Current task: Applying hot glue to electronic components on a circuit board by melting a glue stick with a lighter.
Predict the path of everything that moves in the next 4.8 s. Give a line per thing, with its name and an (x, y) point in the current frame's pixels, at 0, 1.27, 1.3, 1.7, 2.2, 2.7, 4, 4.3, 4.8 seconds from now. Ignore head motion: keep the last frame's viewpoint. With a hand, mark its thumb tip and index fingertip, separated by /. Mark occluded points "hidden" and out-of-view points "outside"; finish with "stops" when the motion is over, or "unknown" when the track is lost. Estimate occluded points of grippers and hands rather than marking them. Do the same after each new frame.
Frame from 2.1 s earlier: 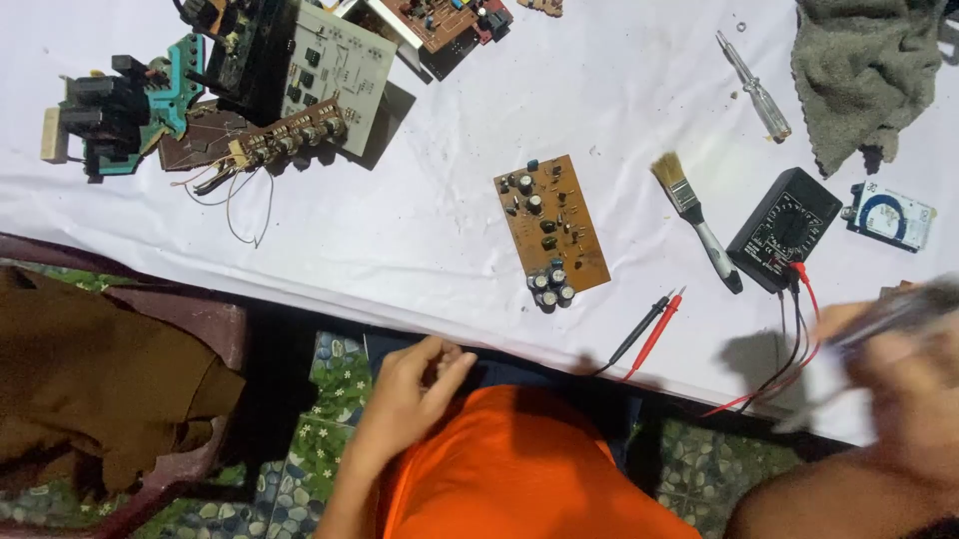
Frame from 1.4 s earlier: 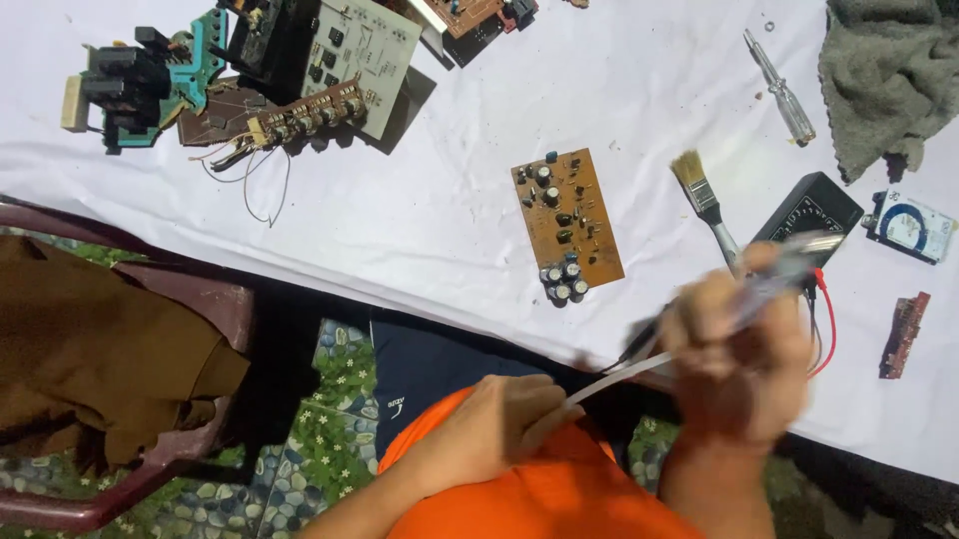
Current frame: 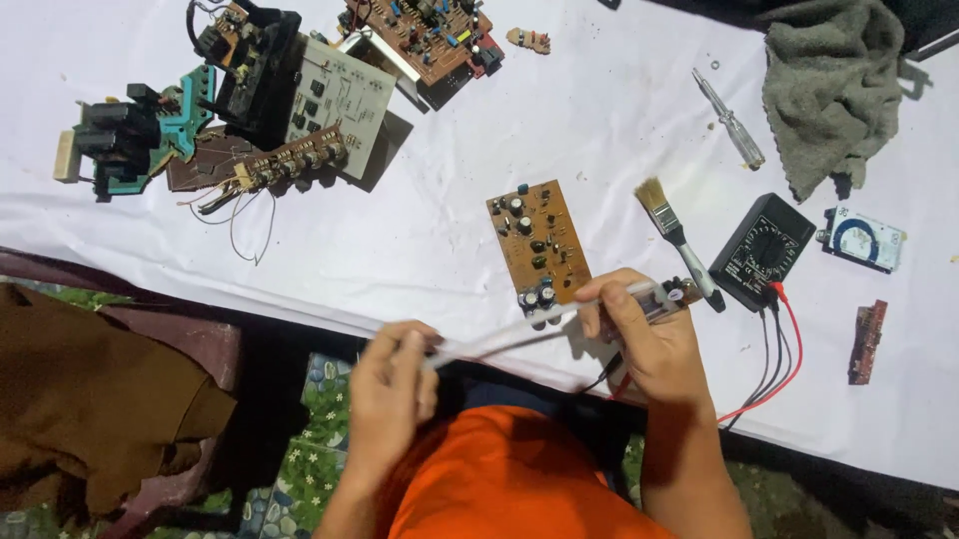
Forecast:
translucent white glue stick: (517, 325) (449, 353) (450, 353) (454, 308) (475, 260) (389, 318) (411, 233) (416, 229) (405, 229)
clear plastic lighter: (662, 299) (557, 420) (558, 421) (592, 375) (617, 345) (579, 363) (571, 258) (571, 261) (582, 247)
left hand: (421, 341)/(437, 348) (474, 329)/(460, 339) (470, 327)/(456, 339) (467, 322)/(426, 272) (354, 320)/(311, 284) (410, 288)/(434, 325) (462, 228)/(477, 272) (468, 226)/(486, 266) (461, 219)/(478, 261)
right hand: (610, 288)/(576, 301) (493, 408)/(471, 389) (496, 404)/(470, 387) (532, 344)/(513, 331) (558, 314)/(546, 289) (530, 359)/(521, 357) (555, 264)/(535, 251) (563, 270)/(534, 252) (577, 253)/(547, 233)

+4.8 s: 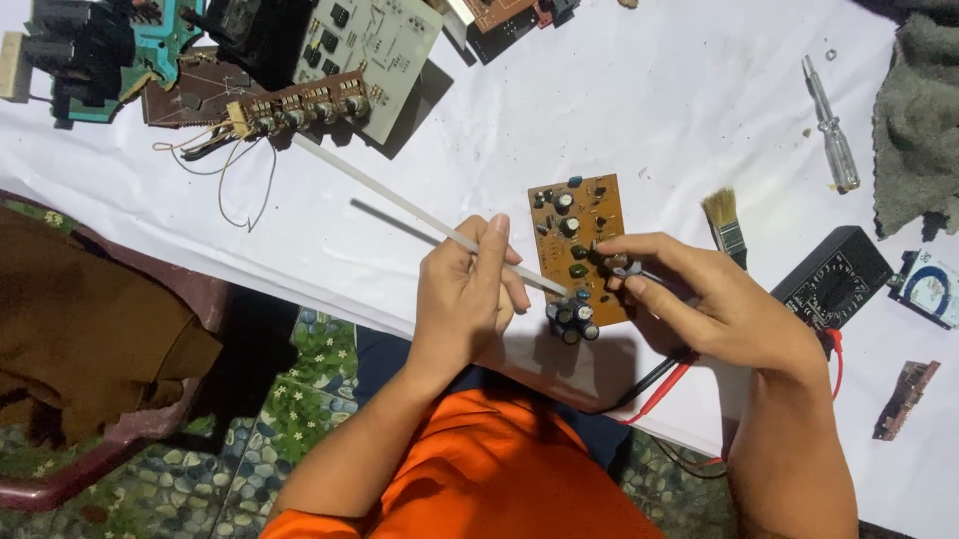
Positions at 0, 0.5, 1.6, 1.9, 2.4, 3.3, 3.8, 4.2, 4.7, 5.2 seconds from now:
clear plastic lighter: (641, 274) (614, 270) (609, 292) (607, 286) (610, 281) (612, 290) (611, 290) (612, 287) (609, 287) (625, 276)
right hand: (635, 282)/(600, 246) (609, 283)/(562, 249) (595, 305)/(584, 288) (600, 296)/(571, 279) (604, 295)/(569, 282) (605, 301)/(596, 289) (603, 296)/(598, 291) (602, 298)/(601, 292) (598, 301)/(603, 294) (613, 289)/(586, 278)

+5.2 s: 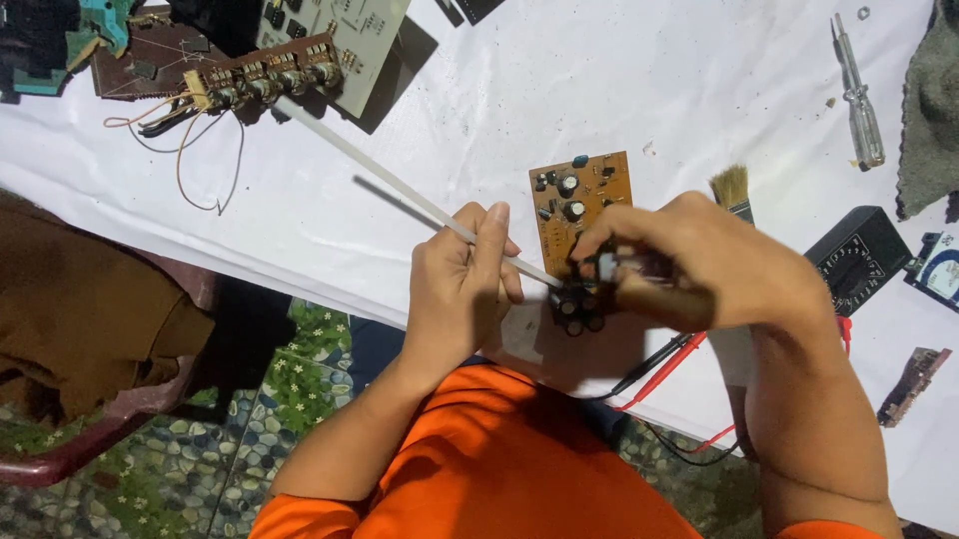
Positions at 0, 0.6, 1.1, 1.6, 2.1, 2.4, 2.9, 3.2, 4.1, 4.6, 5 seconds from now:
translucent white glue stick: (421, 202) (450, 190) (526, 197) (579, 213) (583, 193) (533, 202) (558, 205) (490, 206) (386, 296) (403, 355) (389, 367)
clear plastic lighter: (623, 268) (654, 233) (714, 286) (706, 281) (702, 278) (681, 283) (678, 281) (687, 280) (655, 295) (638, 301) (630, 297)
left hand: (502, 210)/(512, 266) (529, 218)/(521, 275) (560, 242)/(564, 215) (575, 260)/(591, 230) (572, 228)/(589, 200) (555, 227)/(563, 207) (564, 233)/(577, 219) (536, 213)/(529, 190) (520, 268)/(497, 310) (510, 286)/(501, 331) (480, 291)/(483, 326)
right hand: (610, 283)/(582, 268) (664, 236)/(604, 169) (728, 286)/(705, 210) (719, 285)/(716, 214) (714, 284)/(712, 214) (692, 288)/(684, 224) (690, 288)/(685, 221) (700, 285)/(696, 218) (657, 303)/(641, 235) (638, 310)/(618, 239) (640, 308)/(621, 241)

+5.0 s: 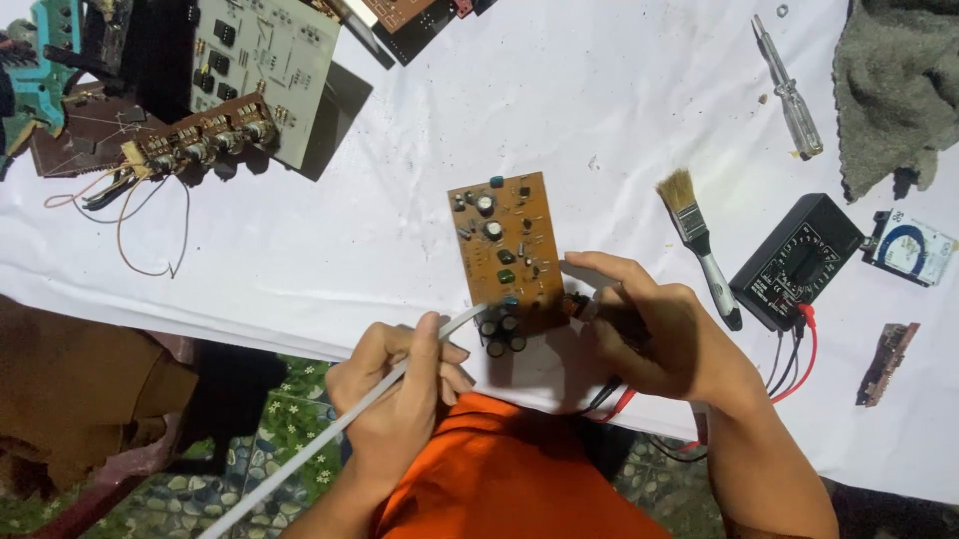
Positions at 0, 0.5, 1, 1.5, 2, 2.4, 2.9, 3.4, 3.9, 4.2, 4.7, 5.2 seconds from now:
translucent white glue stick: (348, 415) (341, 408) (335, 412) (348, 416) (323, 410) (325, 405) (310, 408) (291, 418) (194, 462) (203, 468) (235, 459) (237, 457)
clear plastic lighter: (589, 311) (587, 312) (588, 309) (572, 319) (568, 321) (520, 355) (516, 353) (517, 353) (517, 343) (516, 321) (577, 269) (553, 294)
orange-brown circuit board with capacitors: (506, 258) (506, 258) (506, 258) (506, 258) (506, 258) (506, 258) (506, 258) (506, 258) (472, 265) (500, 244) stops
left hand: (433, 326)/(442, 360) (445, 323)/(446, 336) (421, 316)/(429, 339) (429, 314)/(419, 365) (391, 317)/(411, 342) (397, 315)/(416, 349) (385, 318)/(404, 365) (339, 339)/(366, 366) (213, 380)/(274, 411) (254, 371)/(303, 408) (322, 358)/(363, 388) (316, 356)/(355, 391)
right hand: (599, 322)/(573, 257) (595, 327)/(573, 262) (602, 325)/(577, 261) (584, 336)/(558, 275) (576, 339)/(550, 283) (502, 368)/(501, 318) (493, 362)/(497, 327) (496, 355)/(495, 327) (501, 349)/(495, 319) (488, 327)/(506, 305) (553, 286)/(562, 263) (512, 291)/(535, 271)

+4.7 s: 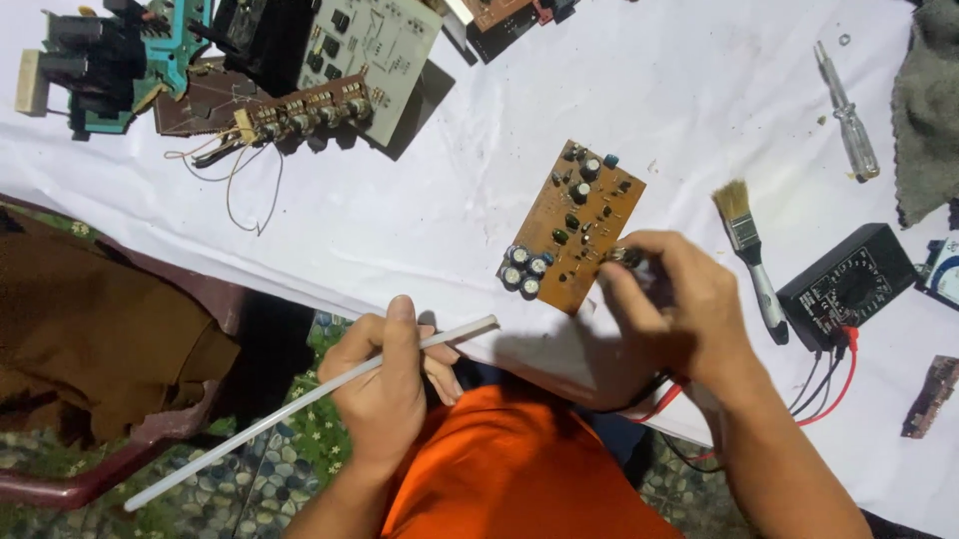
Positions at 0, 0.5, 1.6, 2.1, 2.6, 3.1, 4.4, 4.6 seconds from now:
translucent white glue stick: (318, 392) (316, 393) (313, 396) (315, 394) (315, 397) (314, 401) (439, 316) (448, 308)
clear plastic lighter: (632, 264) (607, 285) (671, 216) (671, 225) (675, 220) (671, 224) (641, 271) (638, 268)
orange-brown circuit board with capacitors: (574, 226) (574, 226) (574, 220) (575, 221) (575, 221) (563, 231) (544, 252) (544, 252)
left hand: (401, 311)/(430, 347) (393, 311)/(420, 351) (393, 316)/(415, 356) (394, 316)/(416, 357) (396, 319)/(416, 357) (394, 320)/(416, 361) (538, 232)/(549, 280) (542, 225)/(553, 275)
right hand: (607, 278)/(618, 257) (568, 279)/(592, 262) (633, 218)/(643, 180) (625, 228)/(649, 181) (622, 220)/(643, 191) (619, 235)/(639, 214) (630, 293)/(612, 238) (630, 283)/(614, 233)

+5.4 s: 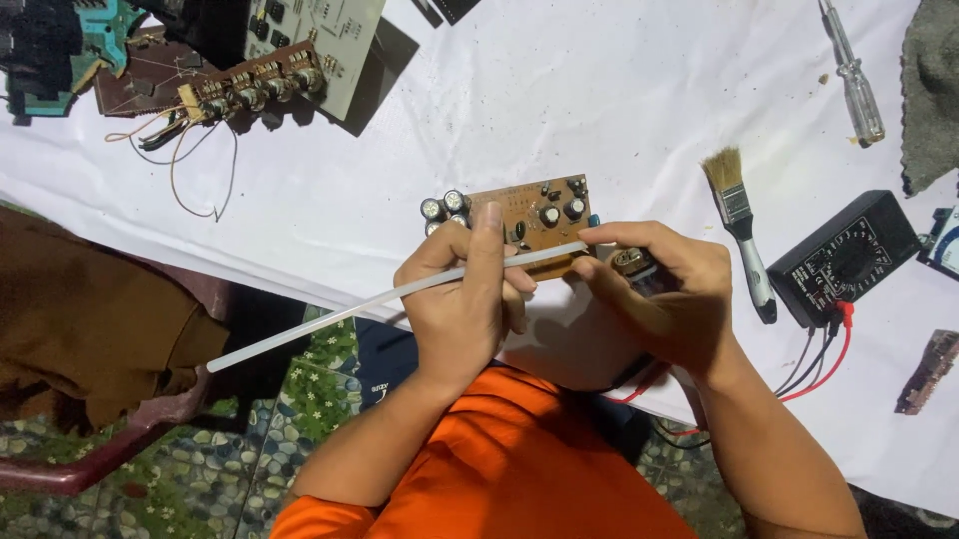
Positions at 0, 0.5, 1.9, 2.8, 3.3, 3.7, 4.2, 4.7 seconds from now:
translucent white glue stick: (400, 292) (407, 296) (384, 293) (394, 290) (407, 288) (409, 287) (412, 290) (420, 299)
clear plastic lighter: (640, 269) (646, 277) (637, 254) (624, 265) (621, 254) (627, 251) (624, 258) (616, 253)
left hand: (489, 215)/(502, 277) (501, 216)/(514, 279) (466, 211)/(480, 272) (478, 209)/(490, 270) (499, 198)/(514, 251) (499, 197)/(513, 250) (504, 199)/(517, 252) (526, 201)/(534, 253)
right hand: (583, 264)/(589, 238) (581, 258)/(586, 252) (616, 266)/(601, 220) (610, 261)/(621, 249) (603, 255)/(595, 231) (611, 257)/(614, 222) (603, 257)/(613, 239) (603, 251)/(607, 235)

